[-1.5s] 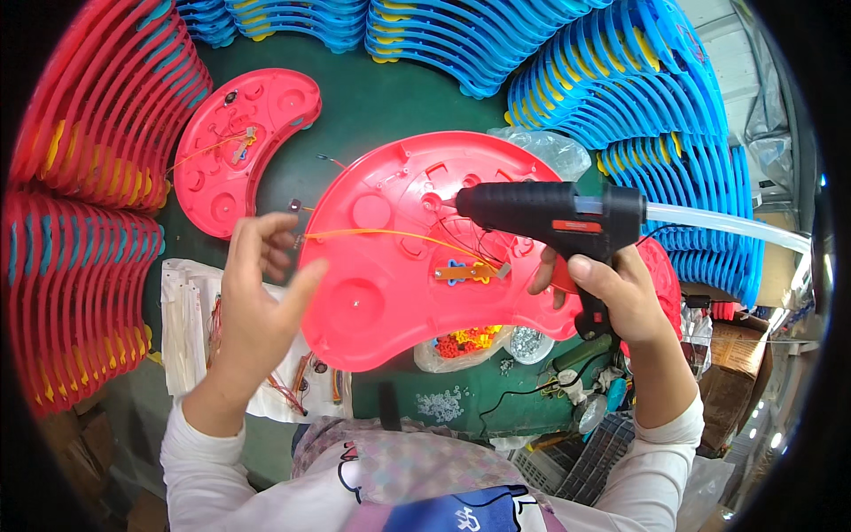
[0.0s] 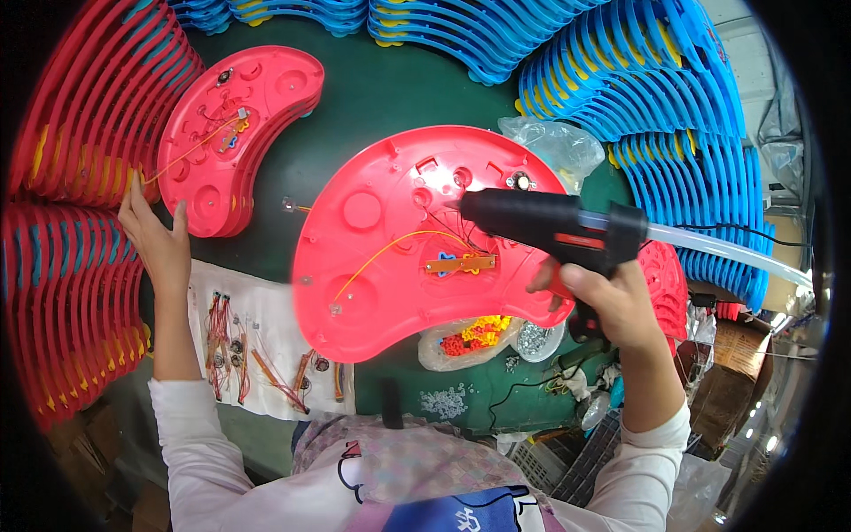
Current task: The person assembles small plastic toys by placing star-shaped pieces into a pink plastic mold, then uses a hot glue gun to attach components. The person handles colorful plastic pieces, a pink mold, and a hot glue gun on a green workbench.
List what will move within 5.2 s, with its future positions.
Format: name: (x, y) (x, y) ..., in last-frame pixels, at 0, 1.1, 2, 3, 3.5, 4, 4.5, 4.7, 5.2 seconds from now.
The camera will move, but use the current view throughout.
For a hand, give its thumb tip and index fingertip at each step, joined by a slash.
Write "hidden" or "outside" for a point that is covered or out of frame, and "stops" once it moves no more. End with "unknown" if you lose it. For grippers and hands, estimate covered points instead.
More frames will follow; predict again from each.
black hot glue gun: (565, 231) (626, 239) (544, 202) (481, 212) (543, 223) (568, 219) (469, 211) (498, 201) (519, 228)
pink toy panel with wiring: (425, 237) (195, 82) (229, 119) hidden hidden hidden hidden hidden hidden
pink toy panel with wiring: hidden (428, 230) (428, 230) (209, 112) (221, 115) (221, 115) hidden hidden hidden
pink toy panel with wiring: hidden hidden hidden (422, 232) (422, 232) (167, 97) (194, 110) (207, 110) (207, 110)
left hand: (174, 204)/(140, 175) (137, 219)/(121, 200) (308, 286)/(288, 241) (147, 212)/(139, 195) (317, 283)/(299, 242) (119, 225)/(109, 208) (132, 206)/(112, 199) (196, 257)/(175, 227) (317, 278)/(308, 253)
right hand: (562, 271)/(550, 239) (646, 273)/(607, 235) (538, 233)/(537, 214) (477, 240)/(481, 227) (535, 249)/(535, 230) (582, 246)/(552, 221) (462, 236)/(466, 230) (484, 224)/(487, 218) (512, 253)/(520, 240)

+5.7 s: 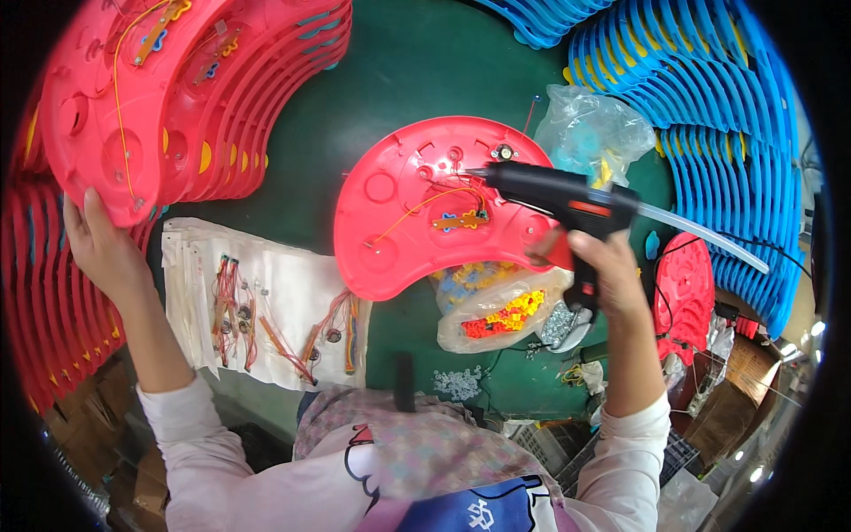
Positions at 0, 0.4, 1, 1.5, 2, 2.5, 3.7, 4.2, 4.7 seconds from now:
black hot glue gun: (572, 203) (508, 176) (542, 202) (598, 224) (491, 186) (504, 172) (471, 180) (488, 168) (516, 188)
pink toy panel with wiring: (133, 53) (177, 64) (177, 64) hidden hidden hidden hidden hidden hidden
pink toy panel with wiring: (445, 199) (445, 199) (447, 201) (136, 49) (155, 66) (155, 66) hidden hidden hidden
pink toy panel with wiring: hidden hidden hidden (438, 201) (438, 201) (435, 201) (114, 58) (143, 48) (143, 48)
left hand: (90, 189)/(88, 170) (112, 198)/(91, 188) (338, 240)/(331, 217) (83, 200)/(70, 178) (143, 225)/(113, 206) (350, 253)/(344, 235) (61, 179)/(68, 164) (220, 256)/(201, 230) (353, 260)/(349, 243)
right hand: (574, 233)/(552, 216) (501, 203)/(506, 199) (533, 229)/(545, 211) (632, 270)/(576, 230) (486, 207)/(483, 197) (501, 194)/(507, 197) (466, 196)/(468, 205) (485, 184)/(492, 197) (507, 207)/(514, 198)

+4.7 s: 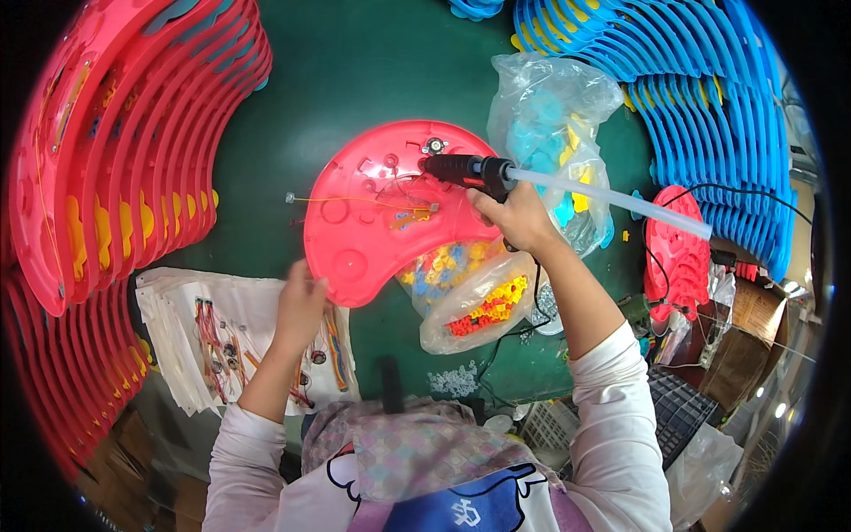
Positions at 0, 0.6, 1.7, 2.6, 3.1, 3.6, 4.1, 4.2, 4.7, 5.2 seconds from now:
black hot glue gun: (475, 174) (625, 279) (628, 378) (626, 369) stops
pink toy panel with wiring: (399, 202) (371, 170) hidden hidden hidden hidden hidden hidden hidden hidden
clear bag of plastic flowers: (552, 140) (552, 140) (552, 140) (552, 140) (532, 148) (543, 156) (567, 190) stops
blue plastic flower: hidden hidden (629, 197) (629, 197) (626, 190) (605, 257) (601, 264) stops
left hand: (322, 279)/(316, 261) (278, 289)/(261, 249) unknown
right hand: (468, 196)/(477, 184) (619, 315)/(606, 291) (630, 376)/(621, 376) (595, 294)/(605, 283) (613, 182)/(627, 185) (574, 277)/(594, 258) (470, 423)/(472, 415) (464, 409)/(467, 399) (478, 412)/(481, 407) (499, 356)/(502, 352)

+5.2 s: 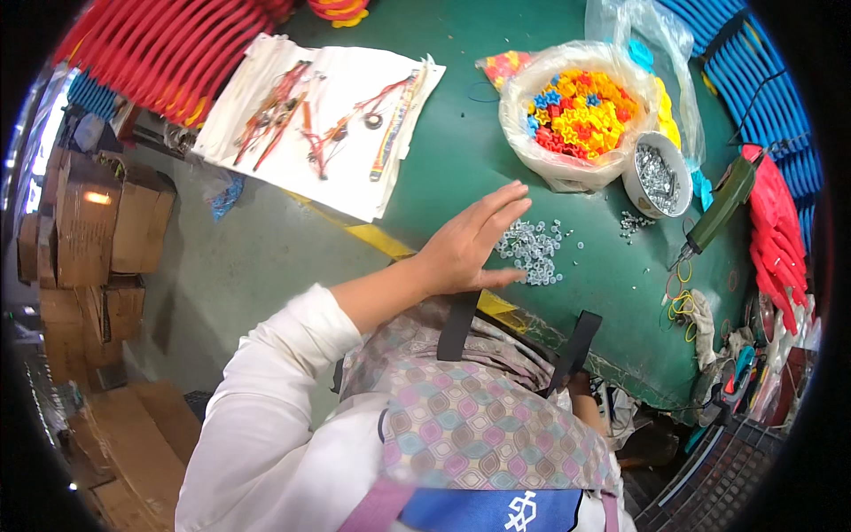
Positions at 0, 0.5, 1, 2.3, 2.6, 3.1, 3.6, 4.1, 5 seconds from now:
yellow plastic flower: hidden hidden hidden hidden hidden (659, 134) (661, 105) (433, 187) (450, 208)
blue plastic flower: (705, 190) (705, 190) (705, 190) (705, 190) (705, 190) (705, 190) (705, 190) (688, 177) (610, 289)
circuit strip with wires and speaker: (312, 126) (299, 121) (280, 120) (370, 157) (320, 149) (371, 151) (390, 144) stops
left hand: (518, 272)/(530, 200) (331, 128)/(326, 119) (343, 133)/(339, 127) (366, 163)/(372, 152) (337, 152)/(357, 161) (369, 175)/(363, 145) (580, 160)/(584, 138) (435, 191)/(433, 154) (454, 250)/(473, 232)
right hand: (563, 378)/(567, 377) (542, 381)/(543, 362) (524, 270)/(519, 233) (405, 186)/(402, 163) (681, 216)/(687, 200) (674, 155)/(679, 149) (661, 128)/(669, 125) (691, 184)/(701, 179) (752, 216)/(767, 210)

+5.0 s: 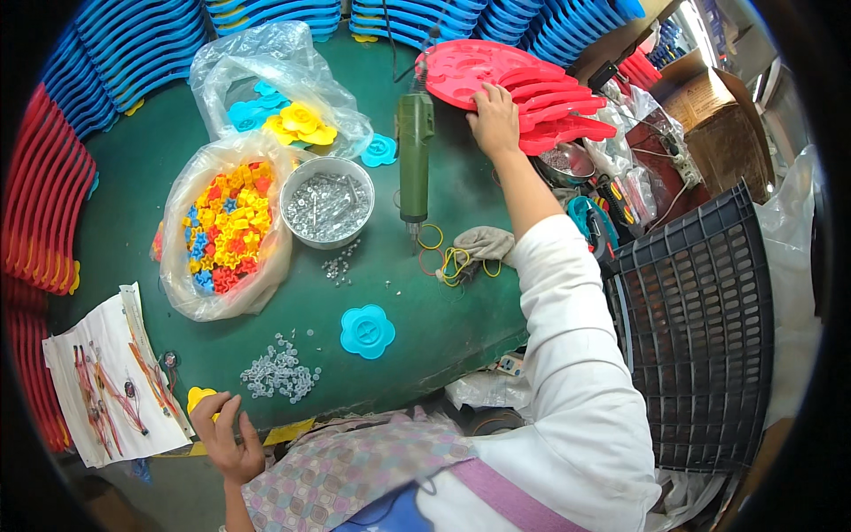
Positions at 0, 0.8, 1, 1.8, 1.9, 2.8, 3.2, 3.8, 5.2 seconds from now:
bare pink toy panel: (481, 73) (316, 326) (309, 366) (215, 335) (207, 326) (286, 329) (271, 337) (267, 334) (269, 330)
clear bag of plastic flowers: (277, 96) (277, 96) (271, 100) (325, 143) stops
left hand: (240, 417)/(234, 399) (250, 412)/(246, 361) (217, 454)/(213, 404) (172, 460)/(156, 414) (172, 458)/(153, 416) (216, 394)/(197, 384) (223, 400)/(203, 391) (221, 386)/(191, 376) (259, 348)/(251, 333)
right hand: (473, 110)/(483, 89) (314, 265)/(301, 242) (354, 144)/(358, 141) (293, 112)/(320, 82) (274, 139)/(277, 144) (381, 312)/(379, 272) (375, 311)/(375, 274) (375, 307)/(372, 271) (306, 352)/(279, 337)

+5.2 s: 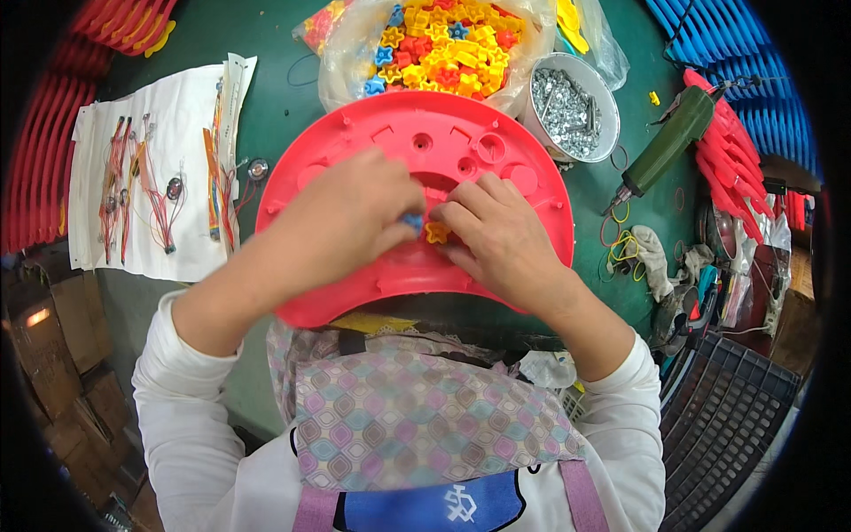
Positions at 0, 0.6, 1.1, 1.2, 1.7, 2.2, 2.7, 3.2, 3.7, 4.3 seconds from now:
green electric screwdriver: (669, 140) (669, 140) (669, 140) (669, 140) (669, 140) (669, 140) (669, 140) (667, 144) (727, 199) (681, 254)
left hand: (406, 214)/(408, 191) (397, 291)/(402, 257) (414, 301)/(410, 293) (419, 296)/(413, 289) (416, 322)/(419, 313) (406, 248)/(406, 237) (400, 230)/(398, 219) (389, 223)/(392, 211) (388, 223)/(386, 212) (417, 222)/(435, 202)
right hand: (453, 246)/(438, 214) (446, 278)/(445, 267) (451, 297)/(452, 287) (456, 300)/(458, 294) (456, 229)/(456, 215) (449, 224)/(447, 211) (444, 218)/(448, 204) (680, 142)/(699, 144) (751, 213)/(719, 161) (697, 279)/(667, 188)

